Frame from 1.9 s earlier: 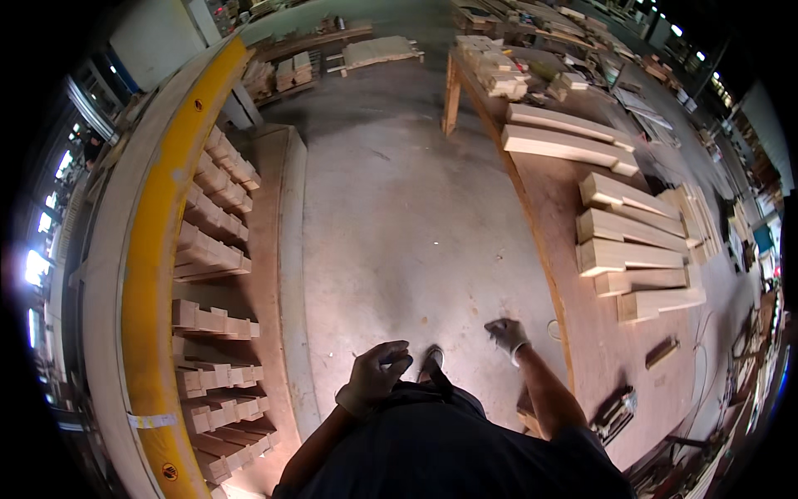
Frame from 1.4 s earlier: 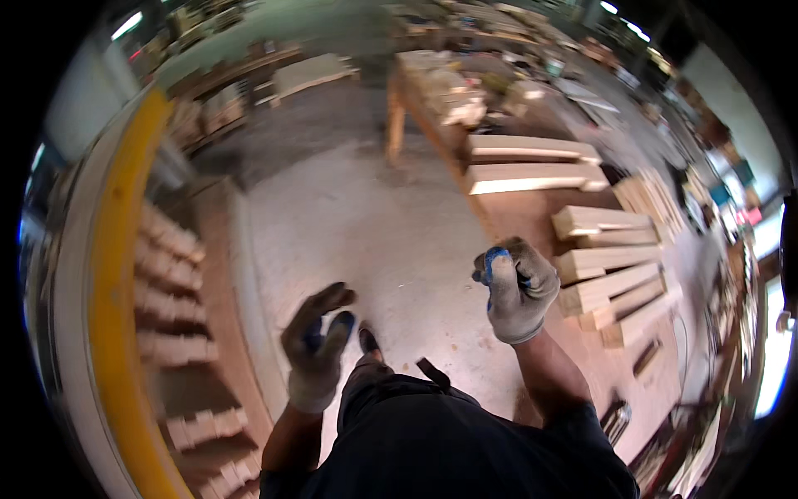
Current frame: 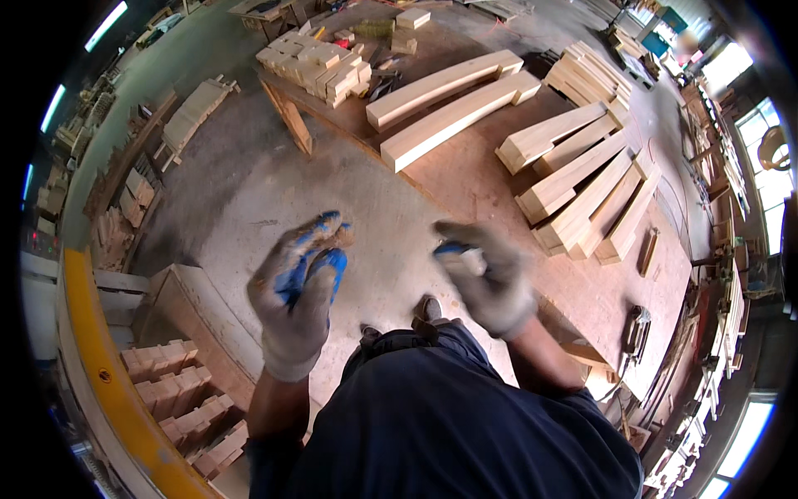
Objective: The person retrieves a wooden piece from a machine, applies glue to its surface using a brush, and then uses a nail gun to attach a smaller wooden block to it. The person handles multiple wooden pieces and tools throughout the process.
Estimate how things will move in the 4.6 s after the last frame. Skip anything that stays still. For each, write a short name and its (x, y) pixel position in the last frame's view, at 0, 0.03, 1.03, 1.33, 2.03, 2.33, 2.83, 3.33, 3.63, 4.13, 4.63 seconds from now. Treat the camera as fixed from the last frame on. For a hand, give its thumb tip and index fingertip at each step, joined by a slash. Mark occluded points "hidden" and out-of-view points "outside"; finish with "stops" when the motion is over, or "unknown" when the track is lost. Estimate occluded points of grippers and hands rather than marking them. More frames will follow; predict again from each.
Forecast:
left hand: (316, 268)/(319, 228) (320, 263)/(323, 230) (238, 288)/(244, 278) (344, 330)/(334, 326) (416, 370)/(421, 374) (393, 363)/(392, 364) (385, 342)/(389, 348) (254, 295)/(260, 296) (280, 292)/(283, 293) (277, 235)/(283, 239) (228, 237)/(229, 241)
right hand: (438, 272)/(442, 247) (420, 271)/(422, 252) (399, 276)/(400, 264) (406, 199)/(401, 186) (399, 156)/(399, 133) (396, 160)/(394, 142) (372, 187)/(365, 168) (273, 197)/(277, 189) (237, 176)/(239, 170) (174, 173)/(176, 176) (118, 197)/(117, 200)

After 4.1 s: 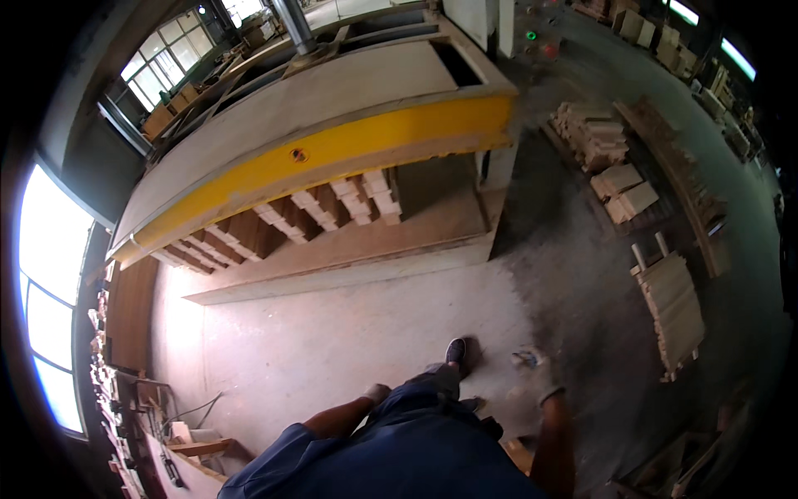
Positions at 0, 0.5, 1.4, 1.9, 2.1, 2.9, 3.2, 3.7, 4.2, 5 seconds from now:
left hand: (393, 401)/(389, 400) (439, 349)/(438, 345) (541, 383)/(542, 391) (565, 366)/(546, 386) stops
right hand: (513, 358)/(519, 350) (547, 234)/(554, 224) (545, 114)/(539, 91) (572, 331)/(558, 307) (567, 328)/(553, 306) stops

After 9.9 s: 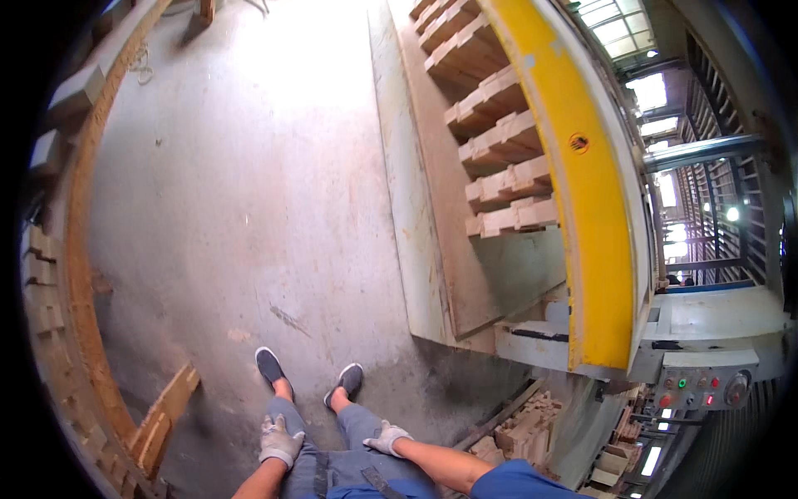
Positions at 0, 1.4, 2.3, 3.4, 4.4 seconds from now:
left hand: (303, 435)/(277, 415) (352, 257)/(320, 271) (356, 282)/(312, 294) (359, 271)/(314, 286) (357, 284)/(322, 303)
right hand: (365, 440)/(385, 424) (523, 108)/(537, 83) (525, 111)/(538, 80) (525, 111)/(538, 82) (528, 117)/(539, 84)

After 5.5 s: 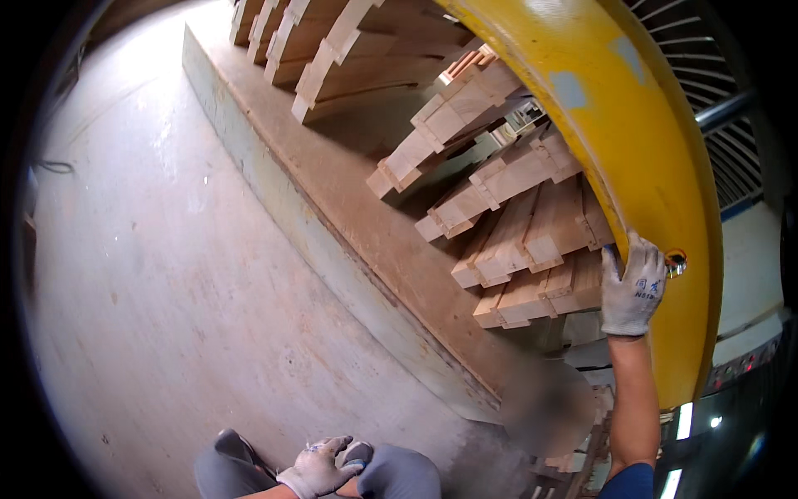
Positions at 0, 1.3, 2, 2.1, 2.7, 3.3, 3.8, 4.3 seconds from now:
left hand: (363, 468)/(347, 440) (353, 431)/(342, 408) stops
right hand: (612, 252)/(633, 229) (629, 256)/(634, 253) (624, 250)/(640, 245) (625, 250)/(640, 246) (626, 255)/(639, 249) (623, 252)/(638, 246) (626, 257)/(637, 248) (628, 258)/(640, 247)

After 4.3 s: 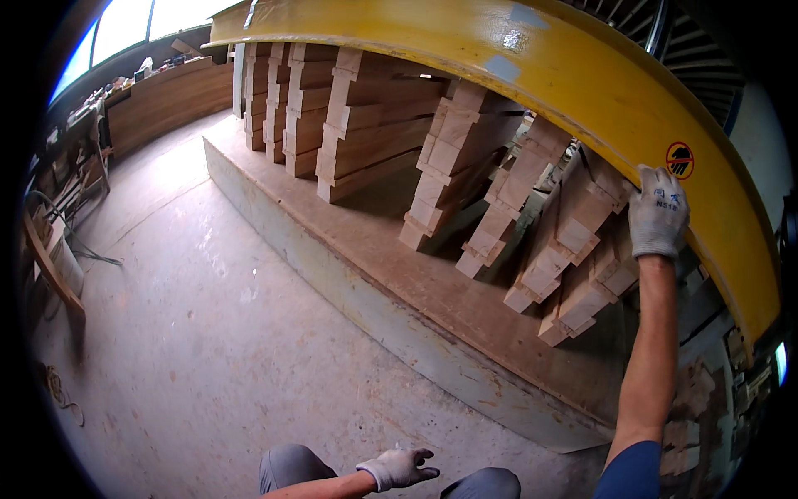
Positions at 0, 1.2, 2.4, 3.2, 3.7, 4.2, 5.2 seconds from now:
left hand: (438, 473)/(428, 454) (441, 474)/(431, 455) (438, 486)/(431, 463) outside unknown
right hand: (639, 187)/(642, 169) (634, 186)/(643, 169) (631, 179)/(641, 166) (622, 232)/(622, 214) (573, 229)/(583, 217) (439, 420)/(457, 386) unknown

